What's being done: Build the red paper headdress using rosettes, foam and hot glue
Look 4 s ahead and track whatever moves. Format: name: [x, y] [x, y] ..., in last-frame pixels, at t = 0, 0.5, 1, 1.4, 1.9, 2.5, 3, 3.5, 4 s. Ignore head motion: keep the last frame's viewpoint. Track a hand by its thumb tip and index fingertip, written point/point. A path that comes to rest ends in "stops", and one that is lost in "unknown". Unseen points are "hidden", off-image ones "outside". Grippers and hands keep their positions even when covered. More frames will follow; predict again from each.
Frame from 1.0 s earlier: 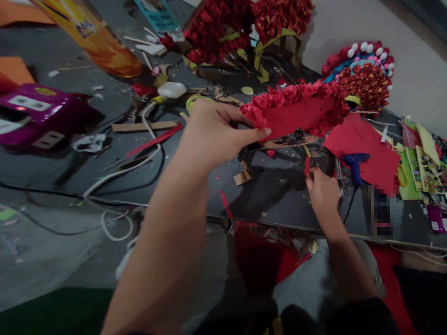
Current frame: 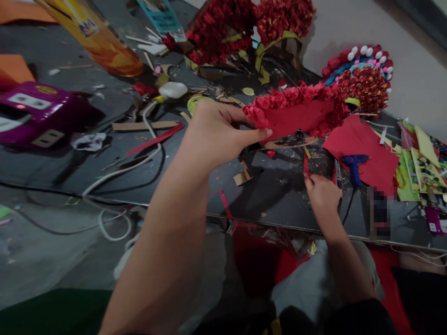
small red paper strip: [306, 167] [305, 166] [305, 166] [306, 167] [306, 164] [306, 164] [319, 216] [315, 214] [309, 220]
left hand: [269, 131]/[261, 126] [272, 133]/[262, 127] [273, 134]/[261, 125] [276, 134]/[262, 122] [278, 135]/[263, 120] [274, 133]/[253, 118] [272, 130]/[259, 120] [272, 130]/[260, 124] [269, 130]/[258, 126]
right hand: [307, 176]/[310, 184] [307, 177]/[308, 179] [311, 173]/[308, 173] [308, 174]/[305, 175] [309, 169]/[305, 171] [305, 171]/[302, 170] [320, 213]/[318, 216] [315, 209]/[322, 209] [313, 209]/[321, 210]

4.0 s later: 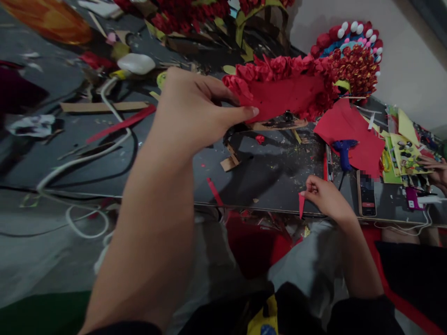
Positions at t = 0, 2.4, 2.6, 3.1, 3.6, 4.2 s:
small red paper strip: [302, 204] [355, 202] [337, 196] [305, 185] [297, 183] [295, 185]
right hand: [305, 194]/[313, 194] [338, 208]/[343, 195] [336, 206]/[339, 195] [308, 194]/[317, 187] [304, 192]/[312, 190] [306, 192]/[312, 193]

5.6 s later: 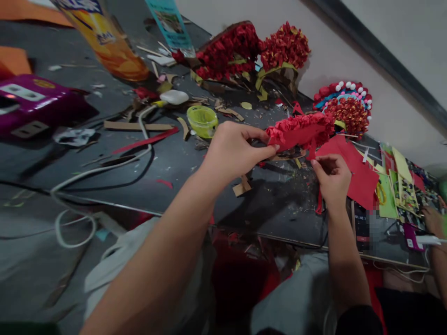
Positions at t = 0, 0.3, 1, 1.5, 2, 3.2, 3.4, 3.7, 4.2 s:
red rosette headdress: [302, 133] [304, 139] [305, 140] [304, 141] [303, 140] [302, 139] [302, 138] [303, 139] [307, 140]
small red paper strip: [313, 151] [307, 152] [301, 153] [302, 153] [306, 154] [302, 154] [294, 156] [297, 157] [289, 162]
left hand: [274, 147]/[271, 146] [278, 151]/[274, 151] [276, 153]/[273, 151] [277, 153]/[273, 152] [276, 153]/[270, 154] [276, 153]/[272, 154] [278, 153]/[271, 154] [276, 153]/[271, 153] [280, 156]/[277, 156]
right hand: [313, 161]/[319, 160] [308, 157]/[314, 158] [303, 157]/[313, 167] [304, 158]/[317, 165] [306, 158]/[320, 166] [304, 159]/[316, 168] [298, 161]/[311, 172] [298, 164]/[312, 172] [293, 167]/[307, 174]

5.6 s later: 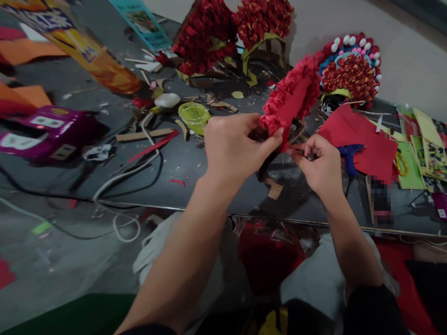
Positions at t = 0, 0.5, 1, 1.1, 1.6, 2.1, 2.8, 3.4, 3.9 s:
red rosette headdress: [295, 97] [279, 91] [273, 86] [272, 87] [271, 84] [267, 80] [254, 71] [256, 74] [251, 77]
small red paper strip: [286, 148] [280, 163] [276, 169] [275, 174] [274, 171] [273, 173] [272, 165] [277, 151] [270, 163]
left hand: [281, 131]/[263, 143] [279, 126]/[260, 145] [275, 126]/[260, 140] [275, 125]/[259, 139] [274, 124]/[260, 138] [273, 123]/[261, 136] [264, 117]/[249, 132] [267, 119]/[250, 134] [263, 118]/[242, 134]
right hand: [293, 152]/[307, 158] [291, 165]/[299, 171] [290, 171]/[289, 181] [289, 173]/[288, 183] [287, 171]/[284, 185] [283, 172]/[280, 186] [280, 173]/[299, 188] [281, 164]/[296, 183] [278, 171]/[289, 191]

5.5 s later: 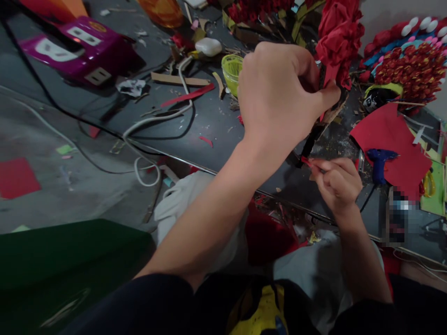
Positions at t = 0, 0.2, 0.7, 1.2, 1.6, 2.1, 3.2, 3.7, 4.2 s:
red rosette headdress: [337, 45] [334, 43] [327, 10] [363, 44] [345, 72] [347, 79] [349, 65] [347, 19] [357, 7]
small red paper strip: [307, 162] [304, 165] [339, 166] [349, 159] [290, 207] [283, 229] hidden hidden hidden
left hand: [327, 87]/[303, 103] [325, 82]/[293, 101] [316, 64]/[265, 84] [337, 87]/[295, 102] [315, 99]/[296, 99] [314, 97]/[288, 98] [325, 86]/[292, 90] [312, 53]/[290, 66] [309, 44]/[269, 73]
right hand: [315, 166]/[320, 186] [310, 169]/[316, 186] [325, 174]/[351, 193] [348, 164]/[354, 176] [304, 212]/[308, 218] [297, 222]/[295, 229] [330, 194]/[332, 190] [344, 190]/[341, 188] [378, 169]/[363, 183]

